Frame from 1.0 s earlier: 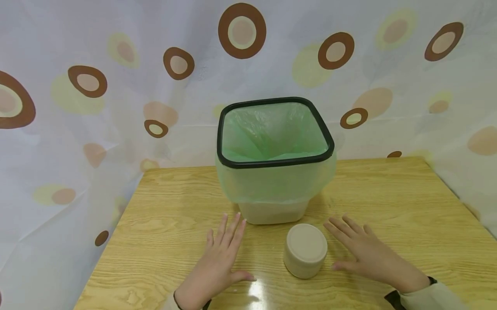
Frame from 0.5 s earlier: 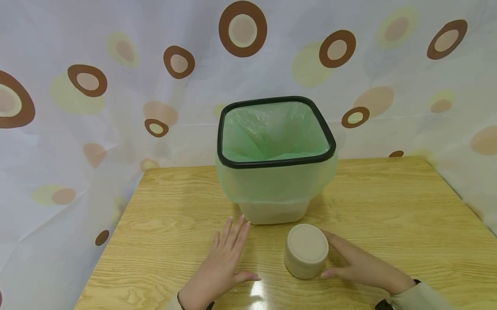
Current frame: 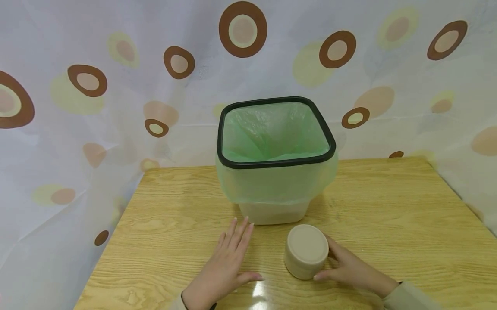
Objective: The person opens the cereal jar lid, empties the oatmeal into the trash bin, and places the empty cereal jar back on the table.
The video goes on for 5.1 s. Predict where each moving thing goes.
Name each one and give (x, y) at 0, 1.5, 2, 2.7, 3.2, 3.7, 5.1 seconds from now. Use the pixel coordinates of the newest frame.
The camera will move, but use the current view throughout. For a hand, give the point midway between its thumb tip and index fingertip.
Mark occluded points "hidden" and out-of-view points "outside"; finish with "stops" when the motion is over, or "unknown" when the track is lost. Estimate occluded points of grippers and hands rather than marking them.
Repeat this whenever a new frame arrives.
round beige jar lid: (308, 245) (299, 247) (292, 248) (288, 248) (286, 248) stops
clear oatmeal jar: (305, 264) (297, 266) (291, 267) (288, 267) (286, 268) (286, 268) hidden
left hand: (262, 246) (272, 247) (274, 248) (283, 248) unknown
right hand: (316, 247) (307, 248) (299, 249) (294, 248) (290, 248) (289, 246) (286, 241)

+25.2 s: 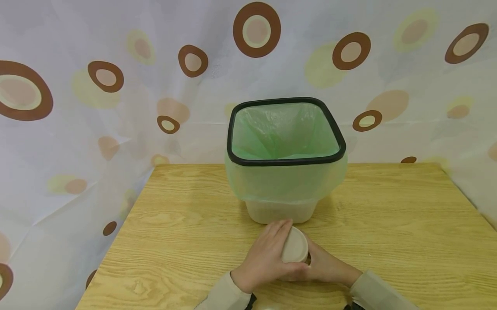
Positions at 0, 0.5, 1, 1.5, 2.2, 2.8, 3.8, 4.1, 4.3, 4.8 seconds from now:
round beige jar lid: (290, 246) (290, 246) (289, 244) (282, 243) (270, 243) (259, 243) (247, 248) (243, 250) stops
left hand: (303, 239) (301, 242) (299, 240) (294, 238) (282, 238) (272, 238) (259, 242) (255, 244) stops

